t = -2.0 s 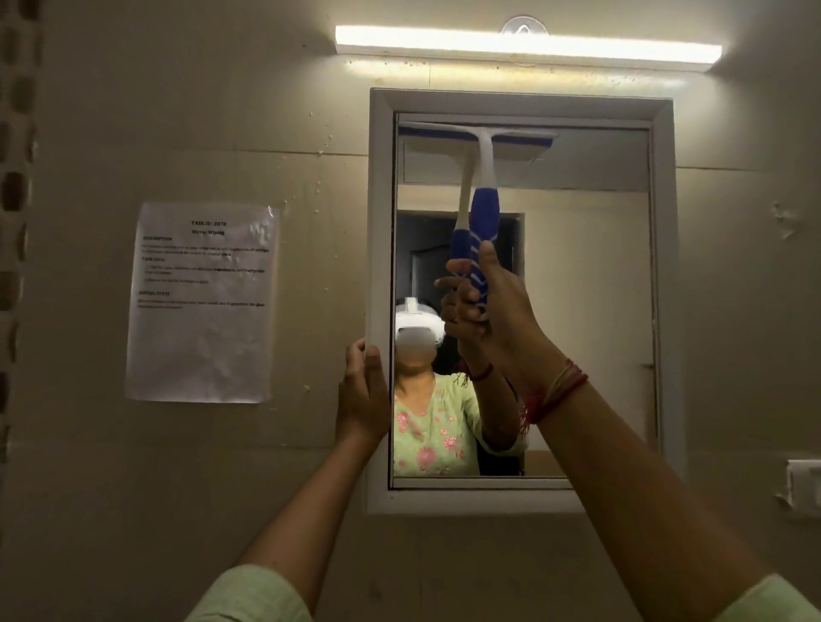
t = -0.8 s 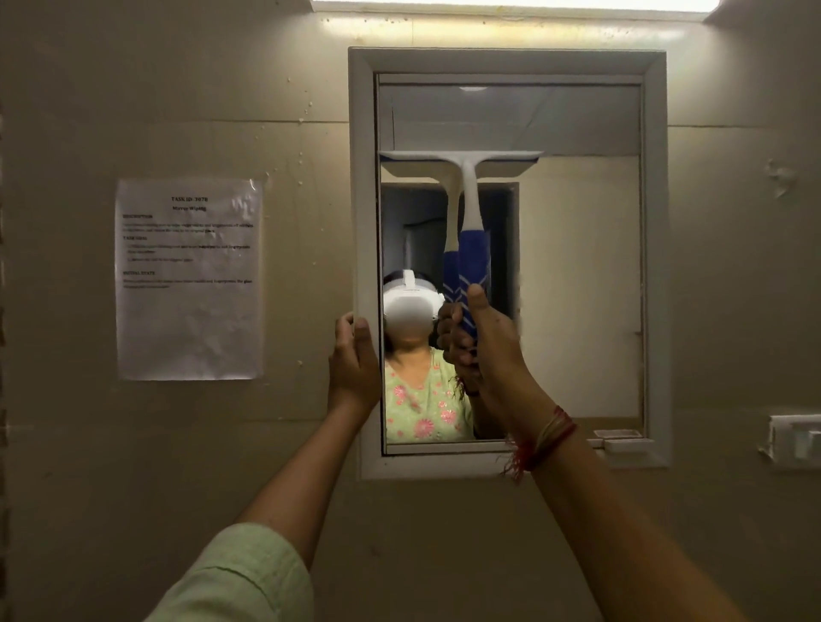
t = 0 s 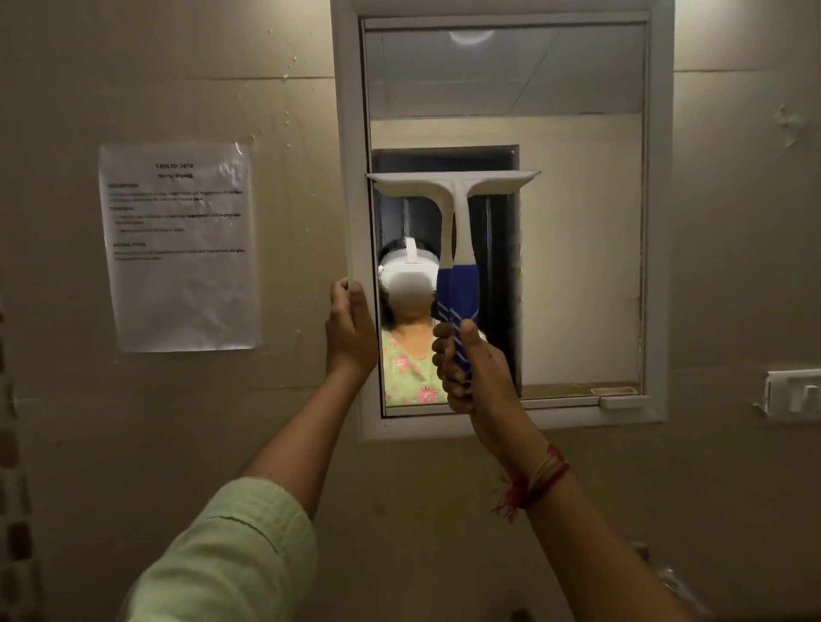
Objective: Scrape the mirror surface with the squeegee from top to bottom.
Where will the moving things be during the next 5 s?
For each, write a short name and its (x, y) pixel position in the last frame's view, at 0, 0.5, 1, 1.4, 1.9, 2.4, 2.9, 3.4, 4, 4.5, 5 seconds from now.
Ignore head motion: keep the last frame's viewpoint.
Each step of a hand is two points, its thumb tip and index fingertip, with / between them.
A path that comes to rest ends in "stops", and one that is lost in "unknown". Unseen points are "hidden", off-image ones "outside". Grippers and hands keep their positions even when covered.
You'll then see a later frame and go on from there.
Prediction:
blue and white squeegee: (464, 267) (464, 329) (466, 391) (466, 436) (471, 483) (477, 508) (516, 454) (567, 153) (551, 102) (547, 97) (551, 124)
right hand: (461, 320)/(437, 340) (462, 386)/(443, 418) (457, 445)/(446, 482) (462, 498)/(449, 526) (467, 546)/(458, 574) (480, 570)/(469, 598) (513, 515)/(496, 559) (572, 206)/(542, 253) (564, 142)/(539, 166) (564, 139)/(531, 172) (566, 165)/(534, 202)

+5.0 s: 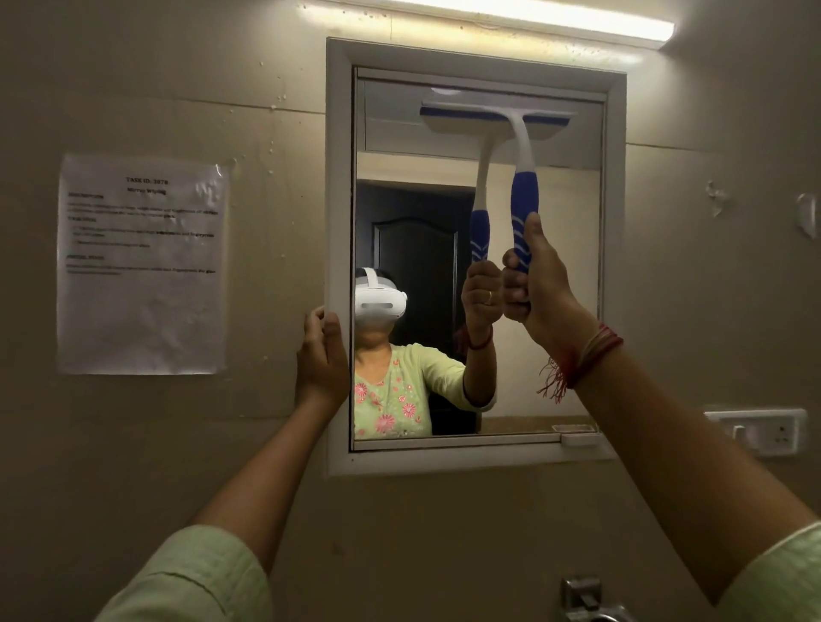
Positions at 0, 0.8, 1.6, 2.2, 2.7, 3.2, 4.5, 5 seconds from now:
blue and white squeegee: (525, 182) (530, 254) (530, 341) (527, 407) (516, 488) (521, 547) (572, 177) (571, 174)
right hand: (536, 219)/(507, 249) (539, 292)/(521, 339) (540, 382)/(517, 424) (536, 450)/(517, 495) (526, 539)/(502, 578) (530, 597)/outside (582, 218)/(563, 265) (585, 206)/(561, 254)

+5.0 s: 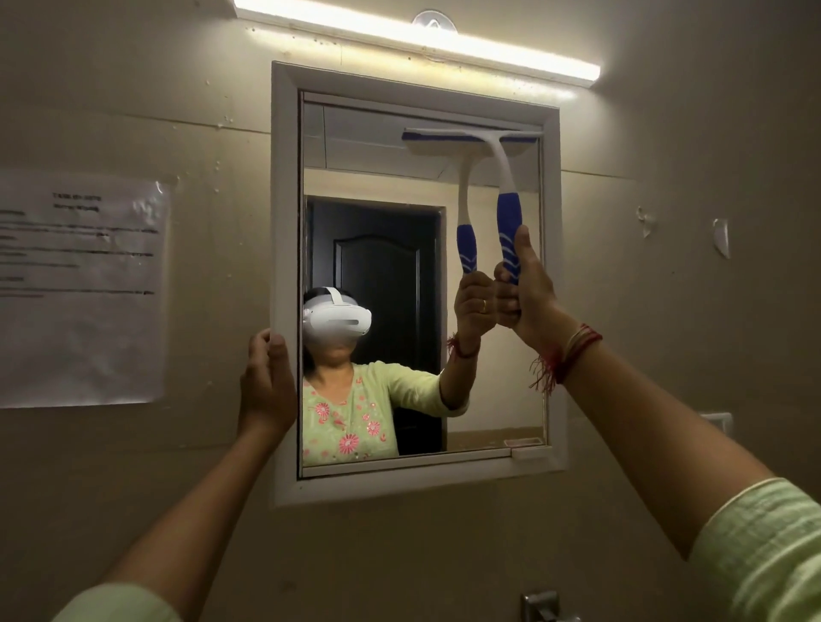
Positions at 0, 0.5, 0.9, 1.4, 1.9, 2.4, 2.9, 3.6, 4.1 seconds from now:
blue and white squeegee: (508, 200) (511, 218) (514, 236) (513, 261) (512, 296) (514, 334) (516, 376) (517, 445) (518, 489)
right hand: (523, 230)/(501, 275) (526, 251)/(499, 280) (525, 262)/(511, 320) (523, 289)/(511, 351) (525, 323)/(508, 378) (526, 366)/(504, 407) (531, 411)/(509, 457) (530, 483)/(508, 535) (534, 534)/(511, 588)

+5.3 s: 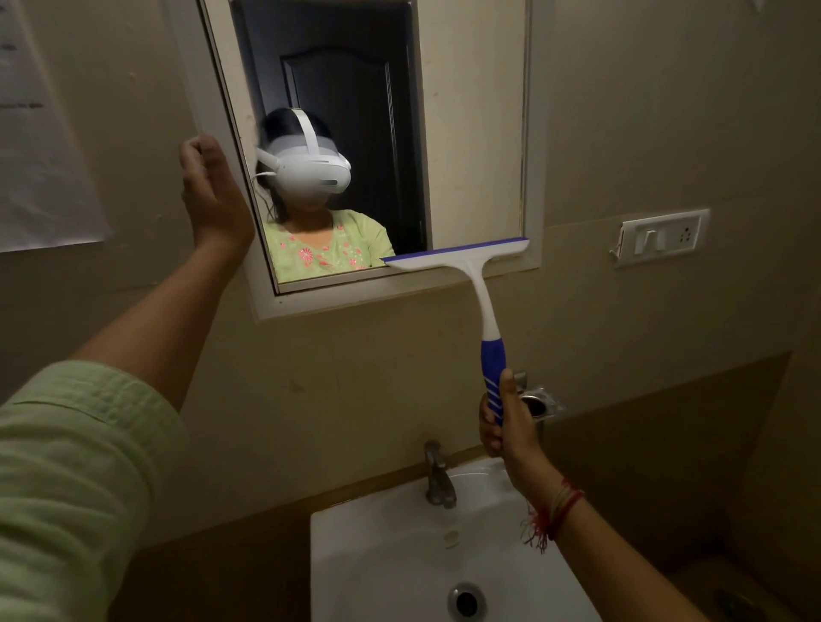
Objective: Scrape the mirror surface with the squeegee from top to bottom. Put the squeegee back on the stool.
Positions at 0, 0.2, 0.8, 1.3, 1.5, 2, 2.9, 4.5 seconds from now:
blue and white squeegee: (491, 339) (492, 338) (498, 326) (463, 370) (451, 411) (359, 494) outside outside
left hand: (199, 141)/(220, 155) (203, 140)/(221, 149) (202, 139)/(223, 151) (186, 167)/(205, 180) (178, 263)/(203, 277) (120, 537)/(141, 516) outside outside
right hand: (505, 371)/(485, 410) (506, 371)/(487, 412) (512, 367)/(495, 414) (496, 411)/(492, 462) (489, 451)/(491, 502) (403, 523)/(427, 587) outside outside

